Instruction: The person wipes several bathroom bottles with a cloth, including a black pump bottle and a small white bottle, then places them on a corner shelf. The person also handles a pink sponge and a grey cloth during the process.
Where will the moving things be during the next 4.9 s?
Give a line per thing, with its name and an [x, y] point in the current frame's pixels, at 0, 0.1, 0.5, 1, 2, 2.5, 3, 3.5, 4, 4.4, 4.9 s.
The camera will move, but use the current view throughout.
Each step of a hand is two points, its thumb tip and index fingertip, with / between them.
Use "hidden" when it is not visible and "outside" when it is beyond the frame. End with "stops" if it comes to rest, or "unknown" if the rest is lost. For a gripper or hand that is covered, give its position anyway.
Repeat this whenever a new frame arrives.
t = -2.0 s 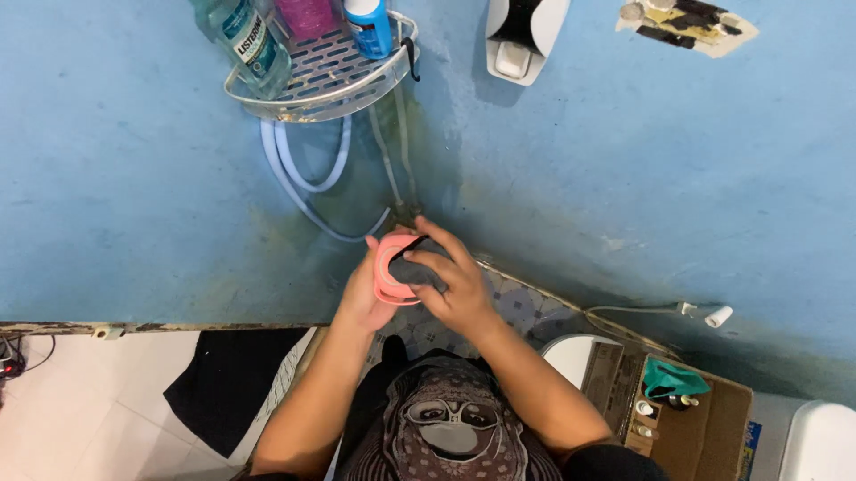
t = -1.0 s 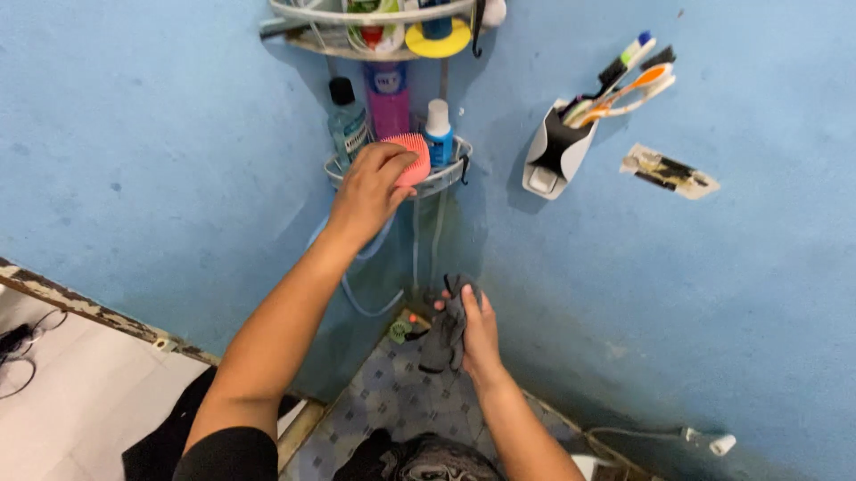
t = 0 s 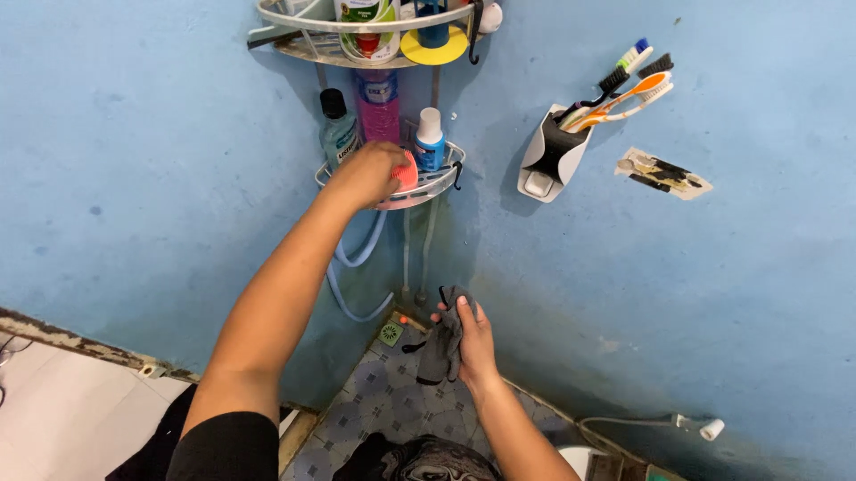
grey cloth: [443, 338] [443, 338] [454, 360] [488, 432] outside outside outside outside outside outside outside
left hand: [392, 184]/[405, 165] [398, 184]/[409, 159] [438, 340]/[443, 311] [482, 426]/[480, 401] outside outside outside outside outside outside outside
right hand: [462, 298]/[449, 295] [465, 299]/[452, 296] [490, 326]/[463, 309] [531, 419]/[506, 391] outside outside outside outside outside outside outside

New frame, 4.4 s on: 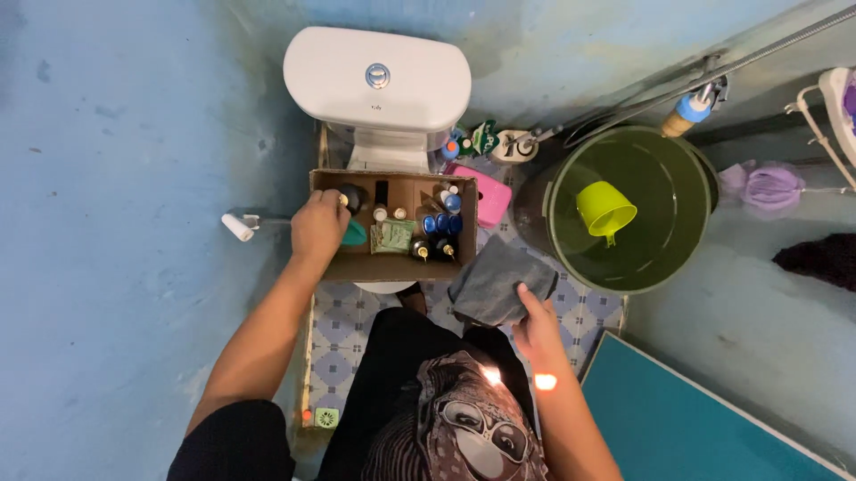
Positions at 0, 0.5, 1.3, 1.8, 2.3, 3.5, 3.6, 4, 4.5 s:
grey cloth: [500, 282] [520, 267] [521, 262] [655, 373] [824, 434] outside outside outside outside
black pump bottle with gold lettering: [350, 199] [396, 252] [481, 273] [577, 280] [704, 402] [723, 284] [726, 287] [789, 306] [787, 319]
left hand: [342, 208]/[337, 199] [389, 263]/[384, 251] [492, 308]/[483, 243] [566, 299]/[602, 283] outside/[766, 402] [780, 327]/[783, 252] [786, 331]/[797, 255] outside outside
right hand: [524, 288]/[518, 275] [546, 283]/[535, 264] [516, 295]/[505, 273] [598, 404]/[630, 396] [836, 460]/[851, 397] outside outside outside outside

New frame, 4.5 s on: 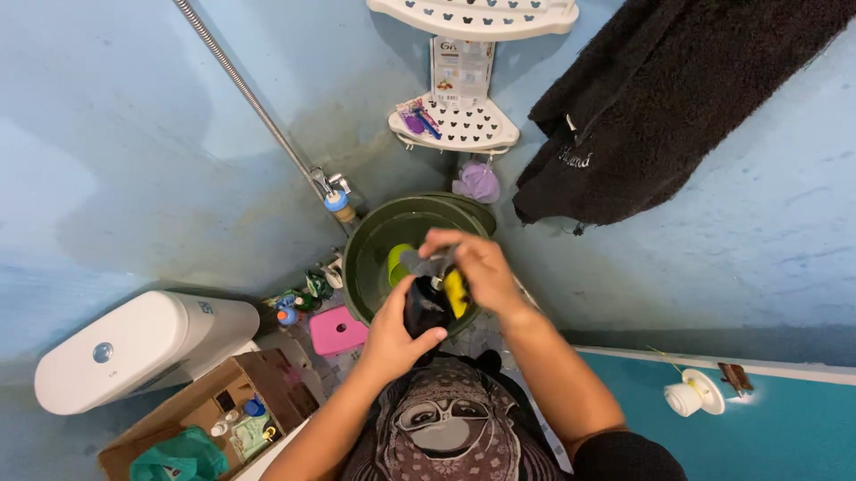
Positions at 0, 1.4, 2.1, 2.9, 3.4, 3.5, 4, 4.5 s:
grey cloth: [445, 271] [446, 238] [439, 253] [429, 273] [445, 268] [427, 258] [426, 245] [411, 253]
black pump bottle with gold lettering: [427, 305] [421, 238] [417, 243] [420, 239] [419, 249] [415, 237] [398, 226] [375, 217]
left hand: [444, 333]/[413, 275] [413, 251]/[386, 213] [404, 266]/[389, 225] [406, 263]/[388, 219] [426, 270]/[395, 220] [411, 257]/[393, 215] [364, 233]/[401, 223] [359, 229]/[384, 209]
right hand: [437, 265]/[423, 258] [444, 235]/[452, 201] [431, 250]/[447, 195] [421, 294]/[418, 257] [448, 205]/[426, 199] [437, 214]/[431, 193] [398, 299]/[400, 268] [401, 221]/[399, 184]

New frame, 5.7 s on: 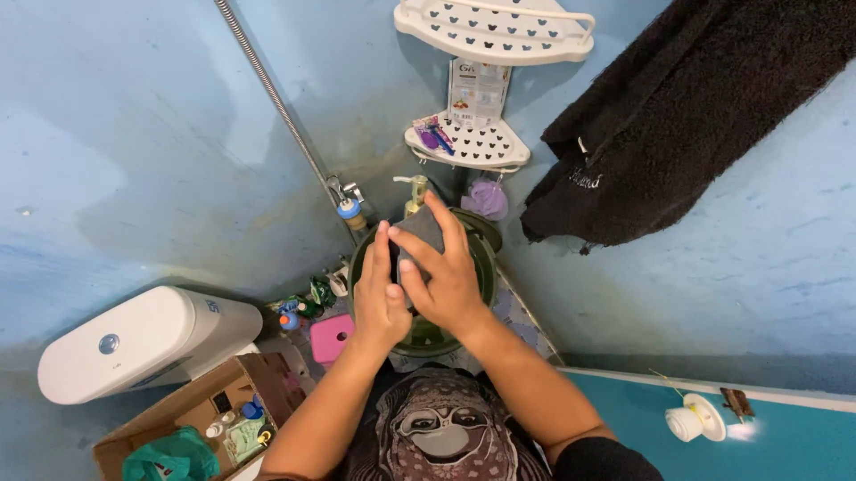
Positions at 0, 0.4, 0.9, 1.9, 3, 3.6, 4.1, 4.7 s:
grey cloth: [419, 235] [436, 253] [415, 226] [440, 224] [433, 236] [430, 259] [436, 259] [439, 252]
black pump bottle with gold lettering: [411, 243] [408, 259] [384, 201] [403, 218] [387, 217] [381, 220] [382, 224] [381, 217]
left hand: [392, 281]/[380, 222] [354, 237]/[393, 205] [356, 206]/[391, 197] [373, 216]/[421, 207] [357, 222]/[396, 207] [346, 222]/[342, 192] [349, 223]/[336, 190] [341, 214]/[340, 182]
right hand: [409, 260]/[399, 226] [422, 225]/[401, 207] [395, 272]/[377, 242] [409, 269]/[437, 215] [412, 249]/[413, 213] [425, 267]/[416, 223] [435, 260]/[417, 223] [445, 251]/[438, 216]

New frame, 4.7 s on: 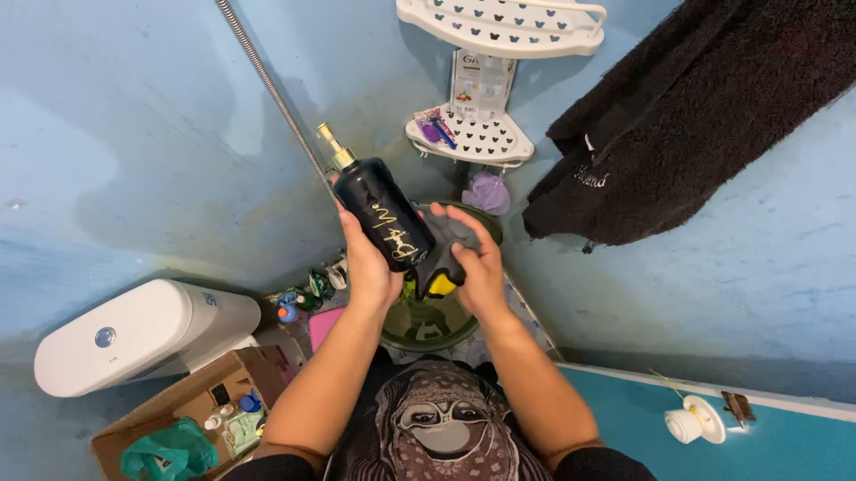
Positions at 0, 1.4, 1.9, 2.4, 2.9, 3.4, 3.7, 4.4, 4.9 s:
grey cloth: [443, 250] [424, 258] [460, 246] [449, 226] [455, 229] [451, 249] [443, 258] [464, 286] [473, 174]
black pump bottle with gold lettering: [383, 214] [390, 212] [394, 203] [395, 203] [422, 237] [424, 237] [419, 228] [418, 233] [430, 220]
left hand: [341, 211]/[341, 176] [350, 201]/[393, 185] [353, 193]/[405, 178] [350, 200]/[394, 181] [384, 223]/[393, 176] [395, 213]/[404, 174] [385, 209]/[422, 205] [383, 229]/[442, 191] [399, 201]/[417, 171]
right hand: [448, 249]/[441, 213] [420, 262]/[437, 212] [474, 272]/[490, 216] [464, 221]/[456, 193] [449, 196]/[449, 137] [466, 205]/[457, 166] [445, 271]/[457, 224] [449, 289]/[464, 254] [473, 234]/[462, 165]

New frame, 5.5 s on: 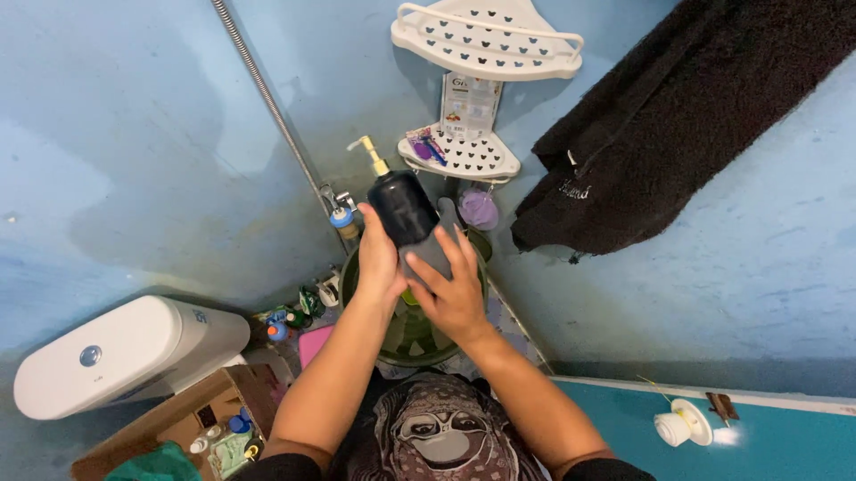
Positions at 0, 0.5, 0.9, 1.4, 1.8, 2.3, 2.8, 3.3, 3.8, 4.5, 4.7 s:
grey cloth: [431, 249] [463, 253] [448, 247] [453, 236] [428, 288] [455, 308] [446, 308] [440, 317] [449, 305] [457, 307] [457, 308]
black pump bottle with gold lettering: [404, 214] [395, 188] [399, 194] [396, 203] [386, 209] [400, 250] [394, 263] [392, 258] [395, 260] [405, 265] [410, 265]
left hand: [362, 205]/[403, 198] [341, 171]/[401, 158] [343, 177]/[405, 165] [350, 188]/[403, 174] [331, 192]/[396, 170] [337, 226]/[418, 214] [364, 260]/[398, 225] [383, 268]/[382, 223] [385, 271]/[385, 225] [378, 255]/[404, 231] [391, 259]/[409, 230]
right hand: [414, 278]/[411, 252] [478, 273]/[485, 244] [427, 262]/[416, 257] [426, 241]/[438, 224] [408, 295]/[405, 290] [429, 310]/[445, 271] [424, 303]/[436, 272] [411, 290]/[423, 264] [427, 274]/[432, 267] [440, 270]/[441, 261] [441, 270]/[442, 261]

